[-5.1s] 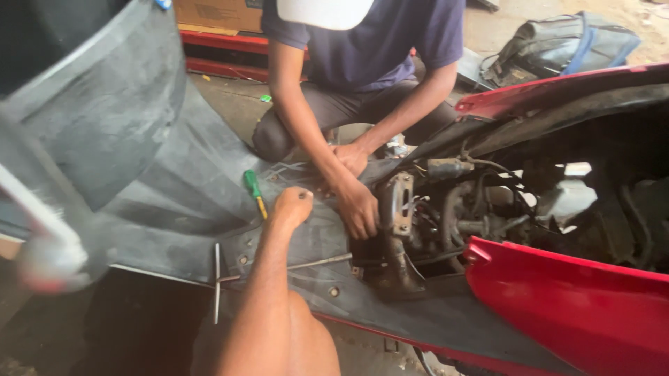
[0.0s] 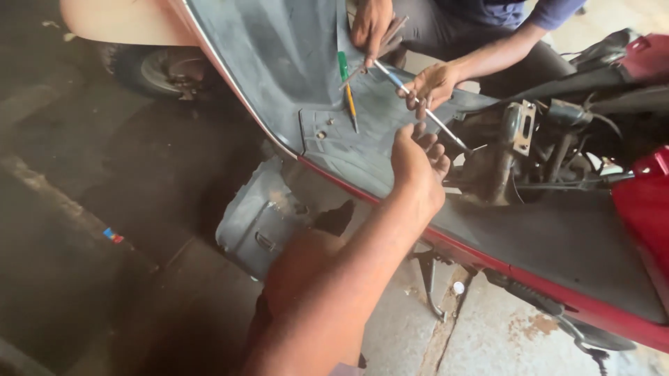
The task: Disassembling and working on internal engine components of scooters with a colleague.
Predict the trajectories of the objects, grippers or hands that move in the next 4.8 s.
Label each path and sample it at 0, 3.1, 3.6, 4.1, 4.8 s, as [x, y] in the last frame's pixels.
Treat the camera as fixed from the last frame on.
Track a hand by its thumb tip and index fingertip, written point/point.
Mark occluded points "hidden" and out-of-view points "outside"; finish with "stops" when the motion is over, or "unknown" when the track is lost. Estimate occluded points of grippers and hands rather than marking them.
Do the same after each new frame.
left hand: [409, 126]/[422, 125] [376, 123]/[388, 125] [365, 133]/[376, 135] [363, 143]/[376, 147] [376, 140]/[389, 145]

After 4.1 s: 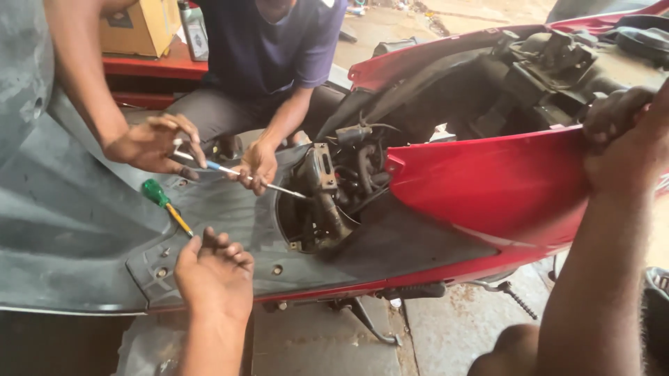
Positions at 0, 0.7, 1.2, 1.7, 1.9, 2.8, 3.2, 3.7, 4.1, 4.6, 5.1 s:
red spark plug cap: hidden [351, 341] [348, 296] [359, 299] [350, 287] [324, 282] [354, 285] [382, 324] [376, 337] [376, 343] [375, 343]
left hand: [198, 238]/[211, 236] [209, 230]/[222, 228] [309, 254]/[314, 245] [354, 283]/[364, 272] [348, 279]/[353, 262] [341, 287]/[334, 274] [358, 292]/[365, 277] [335, 253]/[341, 239] [279, 212]/[296, 203] [284, 213]/[274, 192] [269, 214]/[270, 193]
right hand: [663, 91]/[630, 139] [346, 324]/[336, 335] [365, 287]/[338, 295] [376, 289]/[351, 295] [372, 294]/[350, 298] [378, 284]/[363, 289] [379, 281]/[359, 283] [375, 287]/[369, 297] [367, 297]/[362, 309] [366, 305]/[360, 313] [364, 303]/[360, 313]

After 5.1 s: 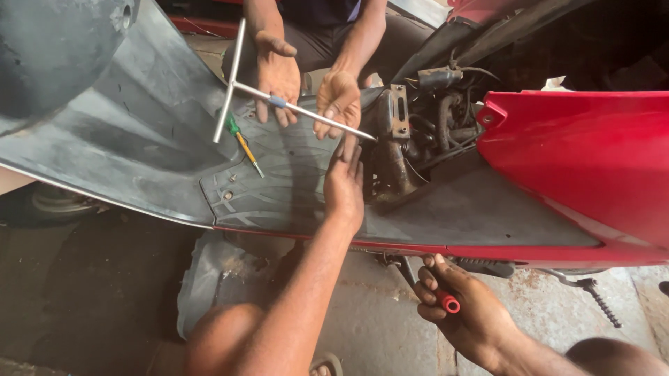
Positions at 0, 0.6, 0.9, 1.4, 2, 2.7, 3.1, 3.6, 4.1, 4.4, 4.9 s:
left hand: [345, 155]/[347, 134] [316, 154]/[347, 133] [314, 154]/[347, 132] [316, 155]/[347, 134] [316, 155]/[349, 136] [318, 159]/[356, 153] [312, 166]/[352, 161] [312, 165]/[351, 162] [313, 166]/[352, 162] [315, 165]/[352, 162] [319, 162]/[357, 162]
right hand: [438, 259]/[433, 269] [442, 259]/[437, 273] [441, 259]/[435, 273] [440, 258]/[433, 272] [435, 261]/[427, 272] [431, 252]/[421, 264] [429, 253]/[420, 267] [428, 252]/[420, 267] stops

